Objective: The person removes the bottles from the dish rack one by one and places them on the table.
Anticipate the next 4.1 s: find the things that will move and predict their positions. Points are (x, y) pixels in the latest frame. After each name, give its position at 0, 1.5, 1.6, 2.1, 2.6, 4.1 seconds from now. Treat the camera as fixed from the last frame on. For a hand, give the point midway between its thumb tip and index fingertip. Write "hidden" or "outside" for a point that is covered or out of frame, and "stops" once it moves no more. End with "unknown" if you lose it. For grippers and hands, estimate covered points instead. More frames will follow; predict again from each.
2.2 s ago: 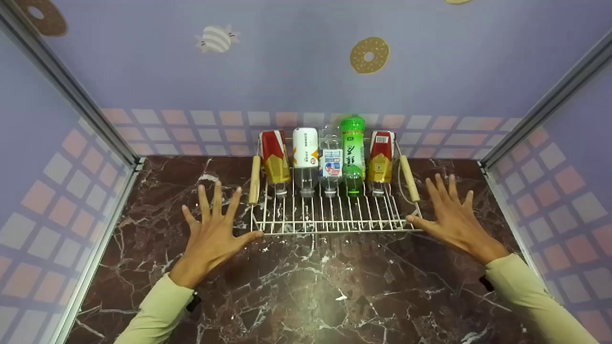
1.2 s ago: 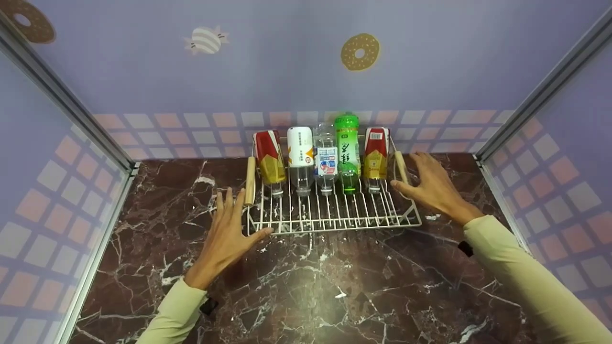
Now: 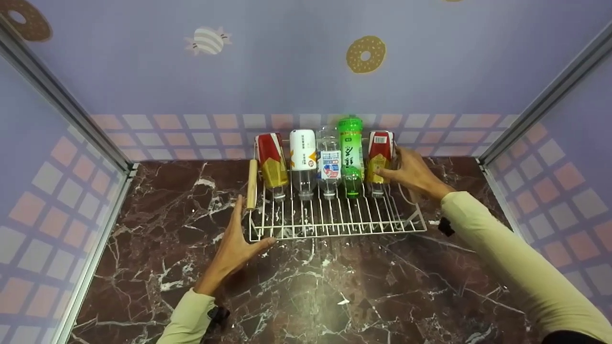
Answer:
red and gold label bottle: (380, 161) (383, 158) (384, 158) (387, 161) (390, 167) (366, 205)
right hand: (375, 160) (378, 153) (378, 153) (383, 153) (389, 159) (367, 203)

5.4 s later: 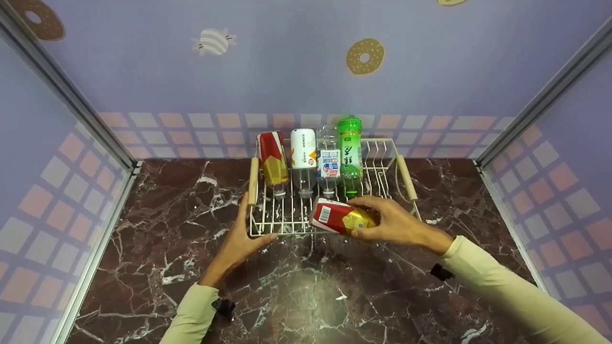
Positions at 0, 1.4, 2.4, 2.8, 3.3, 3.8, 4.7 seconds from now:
red and gold label bottle: (344, 219) (333, 242) (333, 255) (333, 255) (332, 256) (331, 255) (318, 241)
left hand: (258, 208) (300, 237) (325, 252) (326, 252) (326, 253) (325, 253) (306, 240)
right hand: (347, 215) (335, 236) (330, 249) (332, 249) (331, 249) (329, 249) (328, 236)

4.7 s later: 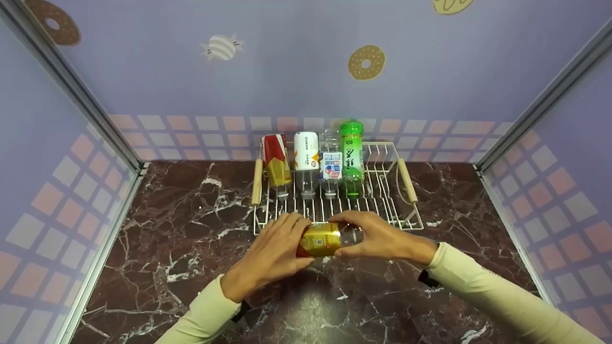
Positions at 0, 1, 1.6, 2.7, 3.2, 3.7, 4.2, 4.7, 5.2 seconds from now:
red and gold label bottle: (320, 240) (260, 194) (230, 181) (224, 181) (224, 174) stops
left hand: (309, 239) (254, 197) (230, 186) (223, 181) (223, 173) (223, 173) (221, 175) (213, 182) (223, 198)
right hand: (330, 235) (348, 211) (349, 208) (351, 205) (356, 204) (360, 202) (361, 202) (365, 198) (369, 192)

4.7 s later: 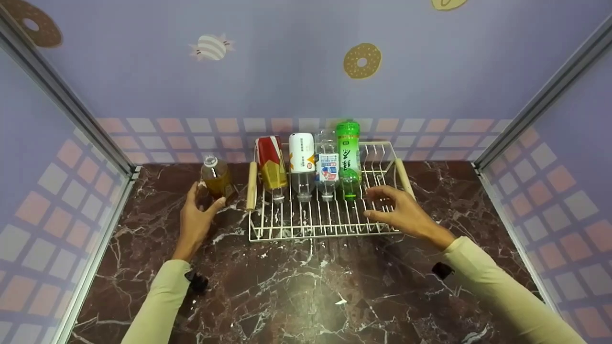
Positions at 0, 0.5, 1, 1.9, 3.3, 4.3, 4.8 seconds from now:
green plastic bottle: (349, 160) (349, 160) (349, 160) (349, 160) (348, 158) (367, 153) (376, 158)
left hand: (207, 186) (217, 202) (237, 216) (256, 214) stops
right hand: (362, 201) (366, 195) (364, 187) (354, 170) (345, 167) (364, 162) (376, 168)

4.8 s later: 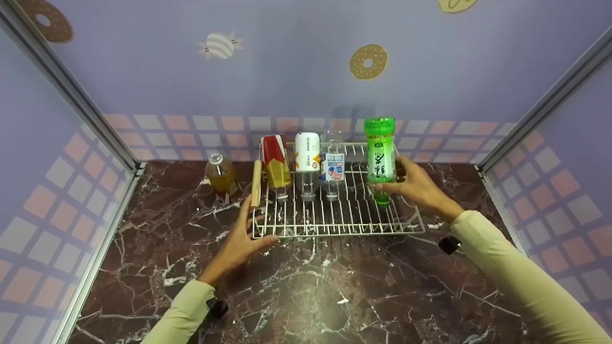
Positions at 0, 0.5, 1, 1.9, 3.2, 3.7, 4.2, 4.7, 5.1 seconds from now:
green plastic bottle: (381, 159) (377, 164) (369, 177) (354, 200) (336, 231) (339, 238) (335, 244) (330, 253) (328, 257)
left hand: (260, 211) (260, 211) (260, 211) (260, 210) (260, 210) (257, 211) (272, 223) (296, 237) (303, 247)
right hand: (380, 169) (376, 176) (373, 187) (366, 211) (352, 236) (354, 240) (349, 244) (343, 251) (343, 254)

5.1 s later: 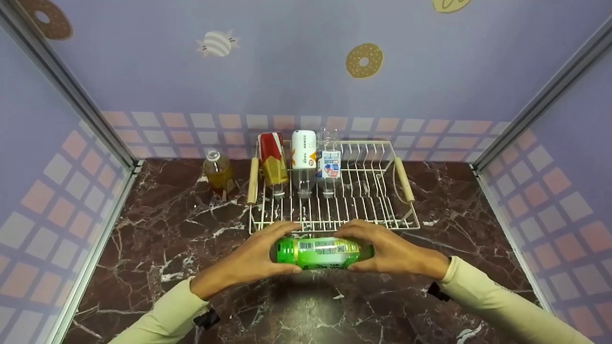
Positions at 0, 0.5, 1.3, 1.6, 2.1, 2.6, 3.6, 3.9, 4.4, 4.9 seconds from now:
green plastic bottle: (323, 252) (321, 255) (324, 259) (324, 261) (322, 263) (321, 264) (284, 235) (264, 223) (230, 211) (205, 213)
left hand: (299, 243) (305, 252) (319, 263) (325, 261) (327, 261) (324, 261) (282, 232) (263, 221) (230, 211) (208, 210)
right hand: (338, 249) (336, 250) (336, 256) (335, 257) (334, 257) (333, 258) (346, 226) (350, 223) stops

